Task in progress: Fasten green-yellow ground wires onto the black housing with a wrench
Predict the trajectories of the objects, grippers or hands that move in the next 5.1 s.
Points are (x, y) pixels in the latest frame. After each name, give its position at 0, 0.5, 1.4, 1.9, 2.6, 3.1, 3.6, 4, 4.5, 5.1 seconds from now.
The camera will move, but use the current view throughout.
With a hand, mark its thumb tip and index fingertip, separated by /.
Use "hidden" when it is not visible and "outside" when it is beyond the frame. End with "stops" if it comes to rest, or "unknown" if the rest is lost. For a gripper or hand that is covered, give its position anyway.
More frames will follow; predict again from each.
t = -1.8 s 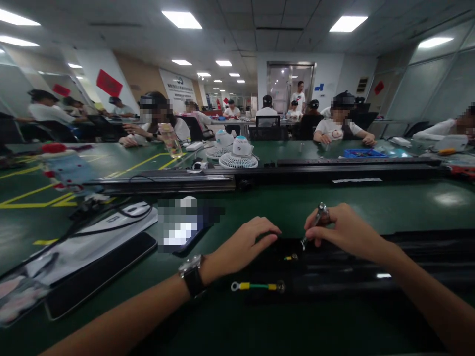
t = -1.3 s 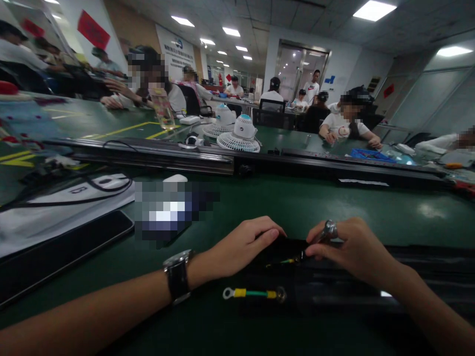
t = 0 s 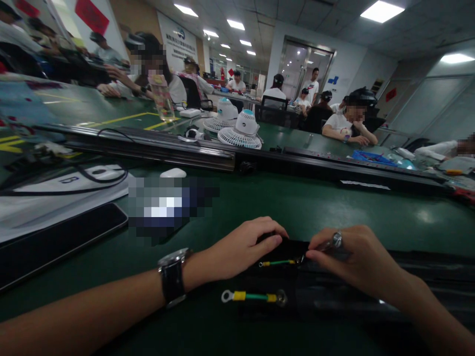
small silver wrench: (327, 244) (344, 234) (327, 234) (335, 228) (328, 231) (329, 229) (332, 233) (333, 234) (329, 238) (328, 245)
right hand: (309, 254)/(309, 261) (323, 247)/(320, 254) (313, 249)/(312, 250) (325, 234)/(323, 247) (316, 240)/(312, 249) (318, 236)/(314, 246) (319, 244)/(315, 247) (318, 246)/(315, 250) (312, 252)/(311, 252) (315, 253)/(308, 255)

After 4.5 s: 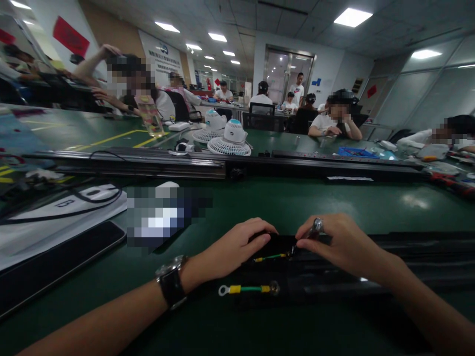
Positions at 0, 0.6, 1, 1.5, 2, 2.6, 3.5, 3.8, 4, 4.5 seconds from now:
small silver wrench: (312, 230) (311, 236) (313, 217) (313, 222) (307, 226) (314, 226) (316, 230) (311, 224) (311, 223) (315, 224)
right hand: (299, 244)/(297, 245) (301, 245)/(295, 247) (301, 231)/(303, 237) (300, 232)/(300, 238) (299, 241)/(298, 242) (300, 242)/(298, 243) (305, 241)/(300, 246) (301, 240)/(302, 241) (300, 242)/(301, 241) (298, 243)/(298, 243)

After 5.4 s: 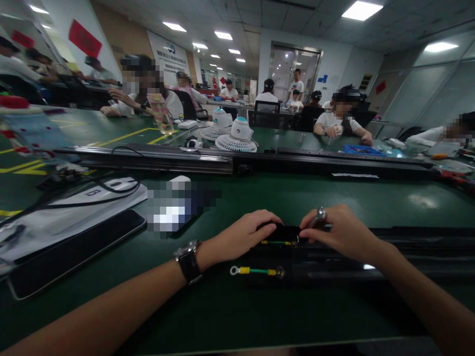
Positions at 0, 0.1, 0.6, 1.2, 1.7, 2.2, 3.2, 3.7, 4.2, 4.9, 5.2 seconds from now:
small silver wrench: (316, 219) (316, 219) (318, 224) (317, 220) (314, 224) (315, 215) (315, 216) (316, 218) (316, 220) (316, 230) (321, 222)
right hand: (300, 236)/(302, 235) (299, 238)/(302, 235) (304, 233)/(299, 235) (301, 235)/(302, 234) (302, 234)/(299, 236) (300, 225)/(302, 231) (303, 223)/(302, 229) (301, 228)/(302, 233) (302, 229)/(301, 234) (305, 239)/(298, 244) (309, 234)/(304, 239)

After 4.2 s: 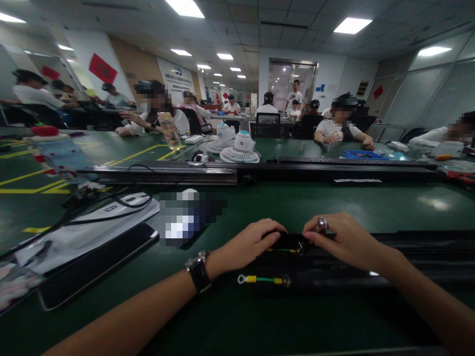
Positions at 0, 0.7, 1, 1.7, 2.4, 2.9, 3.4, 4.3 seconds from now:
left hand: (281, 235)/(288, 236) (280, 237)/(288, 238) (280, 243)/(288, 242) (275, 250)/(280, 249) (275, 250)/(280, 249) (280, 256)/(285, 253) stops
right hand: (307, 235)/(306, 241) (309, 246)/(303, 251) (314, 241)/(309, 246) (309, 238)/(309, 247) (312, 238)/(312, 248) unknown

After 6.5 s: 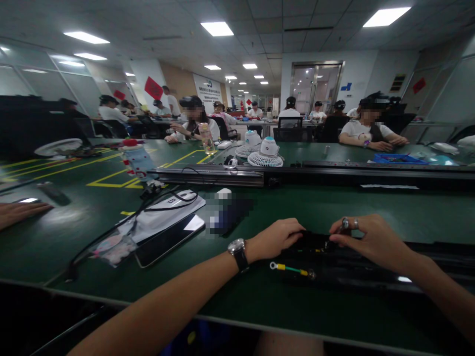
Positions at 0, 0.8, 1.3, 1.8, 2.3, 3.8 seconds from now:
black smartphone with silver edge: (170, 241) (170, 241) (170, 241) (184, 239) (183, 239) (230, 208)
left hand: (302, 237)/(309, 237) (292, 225)/(293, 222) (222, 220)/(214, 202) (185, 246)/(193, 220) (179, 249)/(187, 224) (228, 217)/(230, 195)

